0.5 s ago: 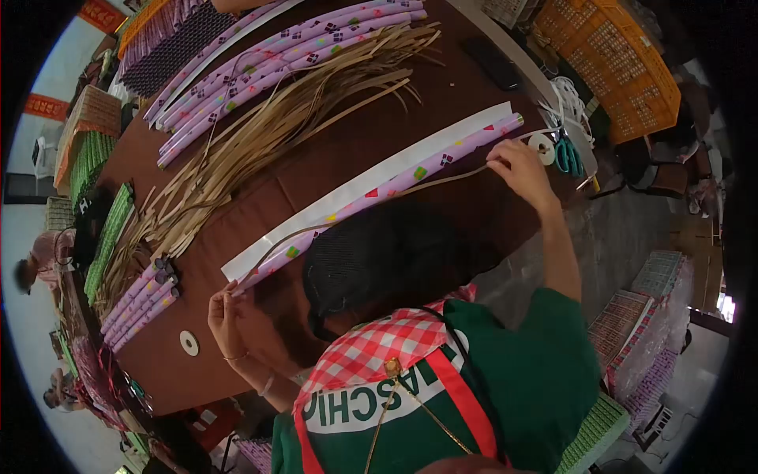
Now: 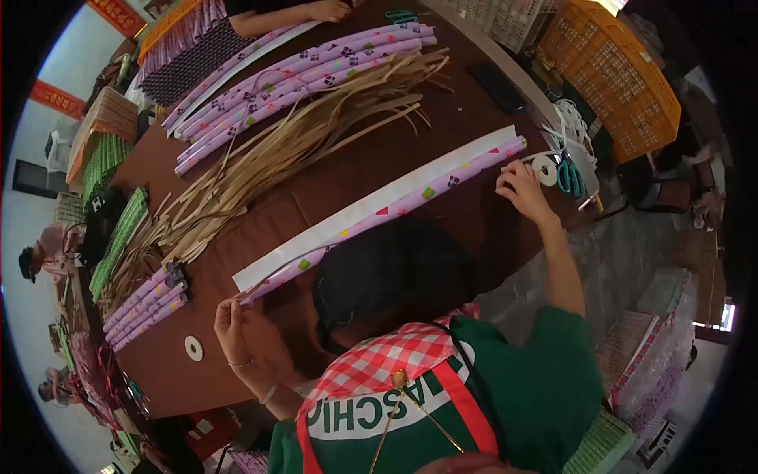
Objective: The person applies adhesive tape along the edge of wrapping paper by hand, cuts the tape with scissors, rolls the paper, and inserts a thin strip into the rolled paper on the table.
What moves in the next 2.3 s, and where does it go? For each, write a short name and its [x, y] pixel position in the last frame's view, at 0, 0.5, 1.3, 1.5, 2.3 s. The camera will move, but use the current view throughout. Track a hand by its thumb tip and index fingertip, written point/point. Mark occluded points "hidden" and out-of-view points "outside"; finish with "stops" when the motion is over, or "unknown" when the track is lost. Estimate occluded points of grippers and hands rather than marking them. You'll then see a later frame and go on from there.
thin tan strip: [370, 229] [367, 280] [376, 277] [375, 278] [314, 216]
left hand: [233, 303]/[239, 302] [240, 347]/[243, 346] [262, 355]/[263, 355] [262, 357]/[263, 356] [255, 366]/[255, 362]
right hand: [503, 192]/[505, 186] [522, 192]/[526, 194] [527, 198]/[524, 196] [529, 199]/[527, 195] [431, 26]/[428, 7]

